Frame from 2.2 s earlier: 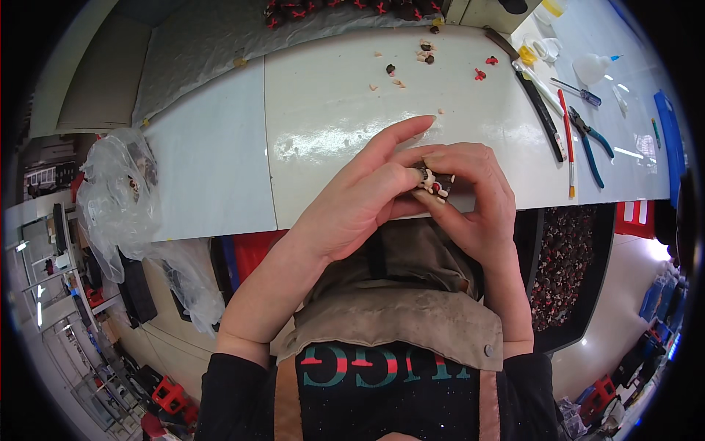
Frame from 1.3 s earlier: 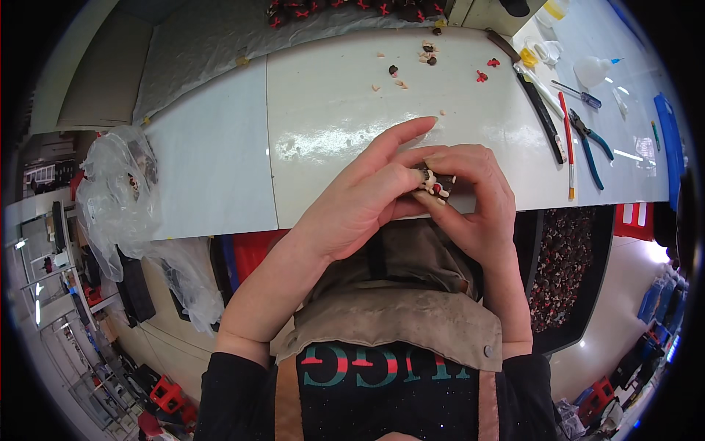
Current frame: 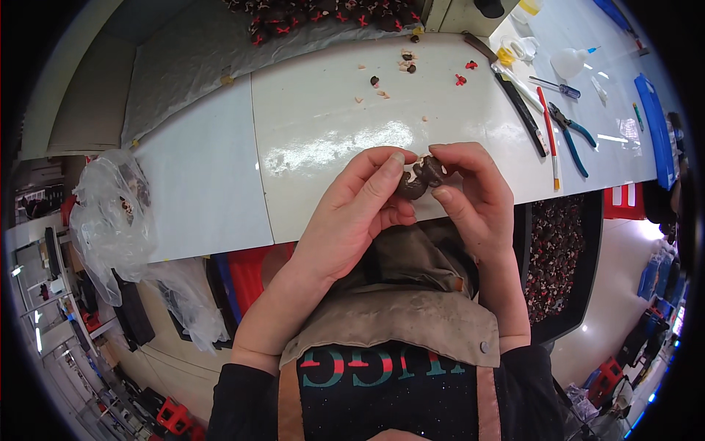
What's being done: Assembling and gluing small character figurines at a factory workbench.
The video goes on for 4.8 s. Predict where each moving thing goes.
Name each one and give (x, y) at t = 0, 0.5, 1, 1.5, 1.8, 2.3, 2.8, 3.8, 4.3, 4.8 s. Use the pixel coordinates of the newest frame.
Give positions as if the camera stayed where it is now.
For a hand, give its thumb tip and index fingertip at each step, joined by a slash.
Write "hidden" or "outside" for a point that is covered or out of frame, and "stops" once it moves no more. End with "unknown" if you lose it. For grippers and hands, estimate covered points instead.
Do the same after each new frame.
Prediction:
small brown character figurine: (420, 179) (417, 181) (415, 180) (416, 191) (419, 191) (412, 184) (412, 186) (405, 179) (400, 182) (394, 181)
left hand: (389, 158)/(412, 158) (387, 154)/(411, 158) (384, 160)/(404, 157) (390, 162)/(410, 168) (396, 162)/(414, 169) (391, 163)/(413, 152) (384, 160)/(400, 156) (374, 157)/(398, 142) (372, 162)/(397, 143) (368, 161)/(395, 143)
right hand: (430, 193)/(437, 150) (430, 196)/(441, 160) (424, 205)/(446, 170) (417, 213)/(431, 181) (417, 214)/(433, 183) (408, 213)/(432, 190) (407, 214)/(426, 181) (405, 210)/(424, 185) (403, 210)/(426, 186) (395, 209)/(419, 172)

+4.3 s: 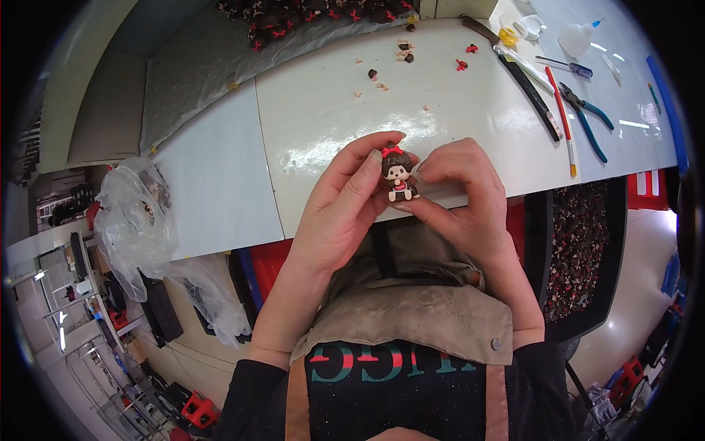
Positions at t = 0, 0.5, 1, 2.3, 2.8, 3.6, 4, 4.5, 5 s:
small brown character figurine: (399, 174) (393, 174) (508, 221) hidden hidden hidden hidden hidden hidden
small brown character figurine: hidden hidden hidden outside (389, 150) (372, 178) (368, 178) stops
left hand: (368, 155)/(395, 134) (365, 154)/(394, 135) (421, 187)/(422, 146) outside (407, 157)/(403, 125) (350, 172)/(371, 145) (338, 166)/(364, 139) (344, 178)/(359, 141) (359, 188)/(359, 144)
right hand: (405, 202)/(425, 177) (398, 201)/(416, 162) (492, 245)/(501, 191) (446, 176)/(447, 171) (442, 173)/(443, 146) (400, 197)/(402, 178) stops

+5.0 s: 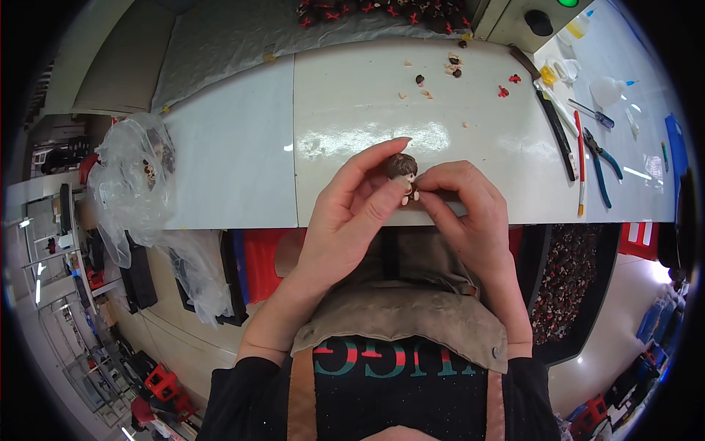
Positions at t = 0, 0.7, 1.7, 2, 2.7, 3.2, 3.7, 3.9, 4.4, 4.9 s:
small brown character figurine: (403, 178) (400, 175) (399, 182) (405, 185) (380, 176) (406, 162) (412, 172) stops
translucent glue bottle with blue needle tip: (607, 92) (607, 92) (607, 92) (607, 92) (607, 92) (621, 91) (585, 201) (530, 215) (507, 199) (505, 198)
left hand: (397, 189)/(402, 144) (377, 166)/(398, 140) (379, 168)/(393, 149) (378, 170)/(402, 158) (372, 169)/(385, 141) (416, 182)/(417, 139) (414, 195)/(411, 153) stops

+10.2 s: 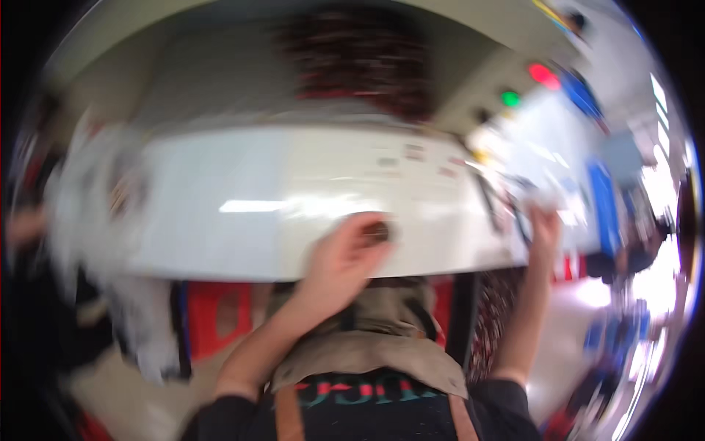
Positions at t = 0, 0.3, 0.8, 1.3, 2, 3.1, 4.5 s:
small brown character figurine: (374, 233) (383, 239) (390, 238) (384, 239) (387, 239) (386, 245) (394, 247)
translucent glue bottle with blue needle tip: (541, 200) (549, 178) (535, 164) stops
tiny red bow: (446, 171) (446, 171) (446, 171) (455, 180) (425, 233) (398, 243) (404, 247)
left hand: (385, 249)/(386, 223) (386, 254)/(385, 226) (389, 252)/(388, 222) (386, 253)/(385, 221) (386, 255)/(385, 221) (388, 261)/(392, 229) (391, 263)/(396, 231)
right hand: (533, 208)/(536, 195) (539, 178)/(544, 175) (512, 177)/(514, 170) (462, 189)/(461, 178) (434, 240)/(433, 225) (410, 238)/(408, 233) (407, 258)/(409, 231)

